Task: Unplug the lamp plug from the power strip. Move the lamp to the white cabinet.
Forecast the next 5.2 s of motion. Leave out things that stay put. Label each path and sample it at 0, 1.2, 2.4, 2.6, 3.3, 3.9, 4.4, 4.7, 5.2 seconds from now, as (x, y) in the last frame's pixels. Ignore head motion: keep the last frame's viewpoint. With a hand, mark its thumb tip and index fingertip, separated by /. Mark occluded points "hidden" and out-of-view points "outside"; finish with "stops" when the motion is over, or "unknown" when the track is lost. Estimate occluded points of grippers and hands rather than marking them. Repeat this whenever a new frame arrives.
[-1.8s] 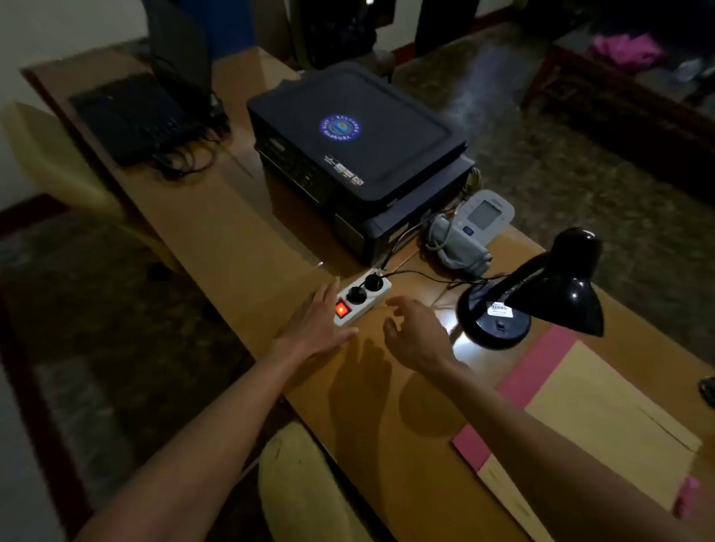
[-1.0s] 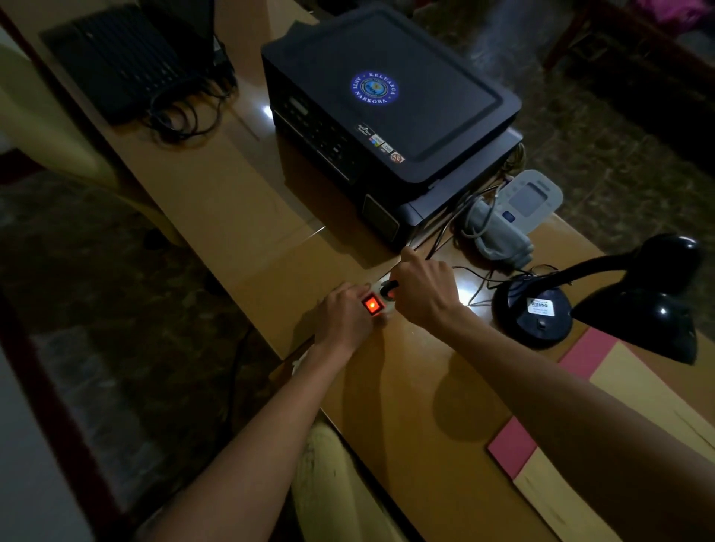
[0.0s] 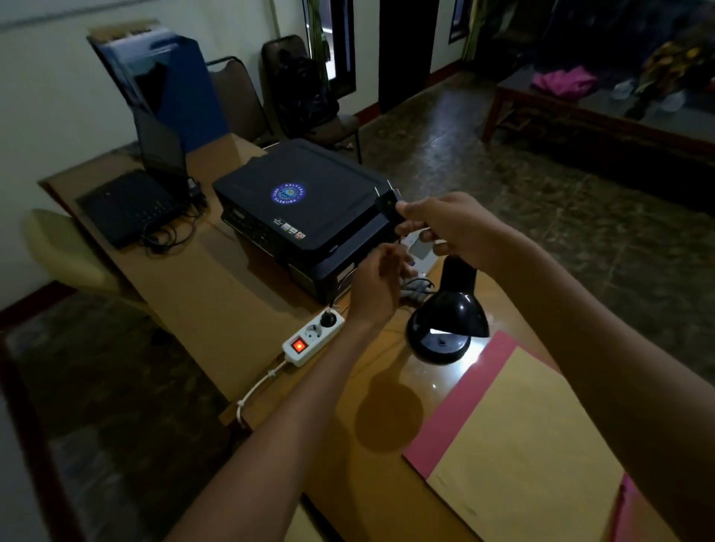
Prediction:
black desk lamp: (449, 311) (437, 305) (616, 399) outside hidden hidden hidden hidden hidden
black lamp plug: (388, 203) (322, 353) (475, 365) (588, 392) hidden hidden hidden hidden hidden
left hand: (399, 250)/(408, 264) (333, 334)/(347, 337) (448, 365)/(455, 348) (542, 394)/(567, 378) unknown
right hand: (399, 205)/(399, 216) (419, 354)/(451, 310) (537, 488)/(593, 422) outside unknown

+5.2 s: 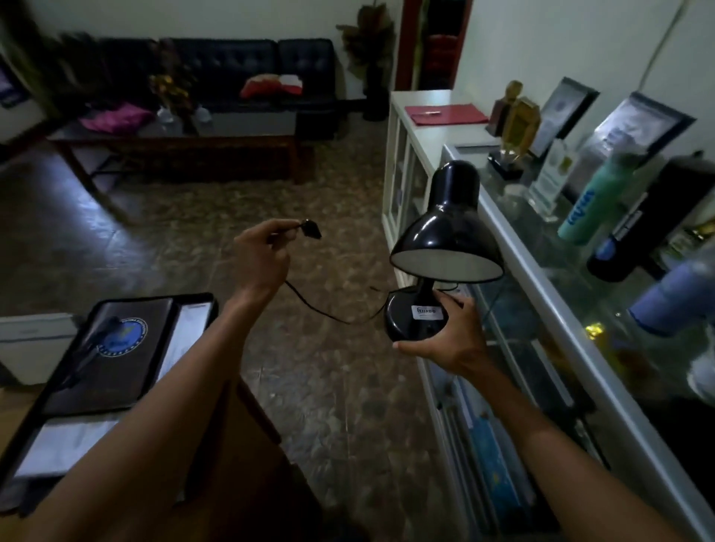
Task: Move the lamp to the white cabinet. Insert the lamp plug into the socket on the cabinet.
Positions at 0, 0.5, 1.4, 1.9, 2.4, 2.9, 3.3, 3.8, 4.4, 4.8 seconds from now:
black desk lamp: (444, 251) (412, 151) (476, 70) (488, 84) (502, 94) (504, 105) (504, 102) (497, 87) stops
black lamp plug: (311, 229) (317, 139) (416, 47) (463, 56) (482, 65) (490, 61) (500, 51) (545, 53) (531, 107) (514, 135)
left hand: (289, 234)/(295, 223) (305, 139)/(307, 134) (403, 49)/(410, 43) (455, 54)/(460, 53) (474, 64)/(479, 63) (482, 62)/(487, 60) (494, 52)/(498, 49) (543, 49)/(547, 48) (517, 61)/(525, 59) (493, 116)/(502, 116)
right hand: (396, 343)/(429, 291) (380, 211)/(406, 184) (434, 113)/(460, 108) (454, 121)/(482, 128) (472, 129)/(501, 135) (475, 133)/(508, 141) (476, 130)/(510, 140) (536, 54)/(553, 46) (538, 97)/(541, 102) (520, 130)/(520, 136)

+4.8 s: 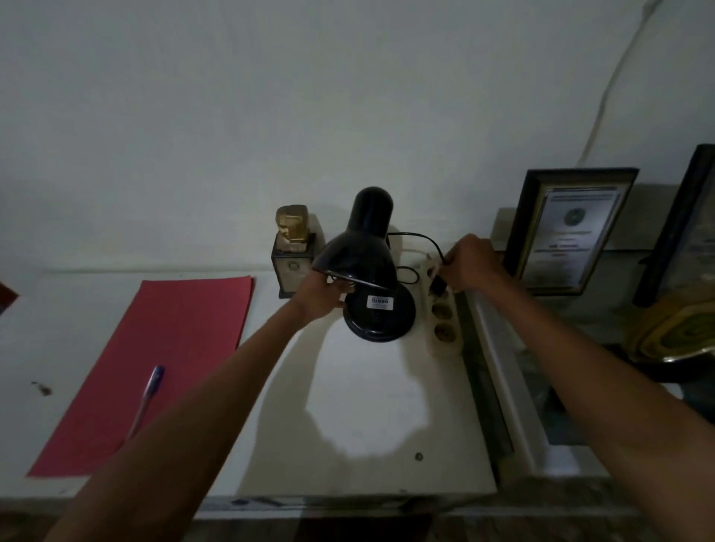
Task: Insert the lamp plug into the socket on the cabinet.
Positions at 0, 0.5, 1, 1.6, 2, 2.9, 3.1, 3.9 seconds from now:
black lamp plug: (438, 285) (440, 292) (442, 295) stops
left hand: (343, 289)/(348, 274) (337, 279)/(349, 287) (437, 342)/(421, 320) (462, 346)/(424, 323) (462, 346)/(432, 329) (444, 308)/(436, 302) stops
right hand: (443, 275)/(455, 280) (441, 282)/(455, 291) (445, 293)/(457, 290) (453, 295)/(449, 288) (453, 299)/(438, 297) (458, 298)/(437, 259) (462, 321)/(456, 290) (473, 322)/(469, 295)

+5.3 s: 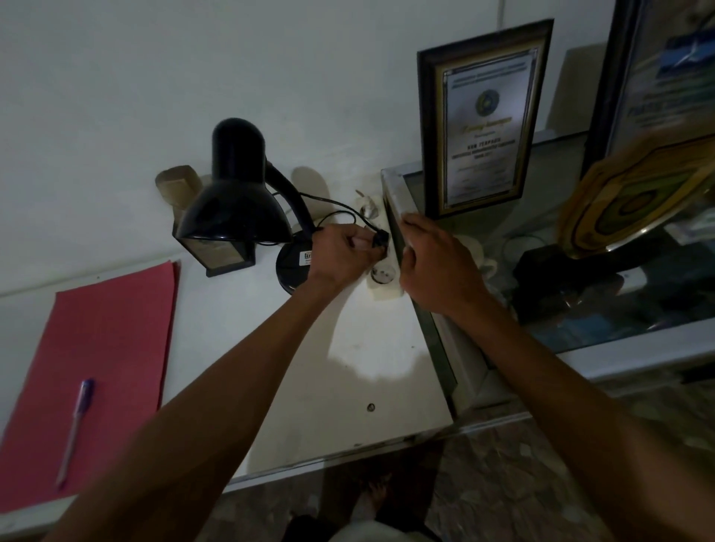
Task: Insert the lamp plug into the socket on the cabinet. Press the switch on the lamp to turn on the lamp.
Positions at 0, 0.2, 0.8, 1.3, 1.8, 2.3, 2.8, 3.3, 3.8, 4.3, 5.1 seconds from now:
black desk lamp: (249, 211) (249, 211) (249, 211) (249, 211) (249, 211) (249, 211) (252, 213) (259, 207) (256, 208) (264, 210) (264, 210)
black lamp plug: (380, 239) (376, 236) (374, 237) (377, 244) (376, 245) (377, 247) (369, 249) (375, 251) stops
left hand: (377, 249)/(373, 243) (370, 249)/(366, 242) (371, 246)/(365, 241) (381, 252)/(366, 255) (375, 255)/(355, 267) (376, 255)/(366, 260) (330, 273)/(316, 257) (333, 282)/(289, 251) (323, 293)/(283, 258) (300, 312)/(275, 284) (295, 319)/(275, 290)
right hand: (407, 251)/(402, 220) (408, 248)/(402, 216) (407, 248)/(402, 217) (409, 249)/(402, 218) (407, 249)/(402, 218) (406, 248)/(400, 221) (362, 279)/(359, 266) (340, 301)/(331, 272) (328, 305)/(309, 261) (325, 294)/(306, 264) (333, 301)/(308, 265)

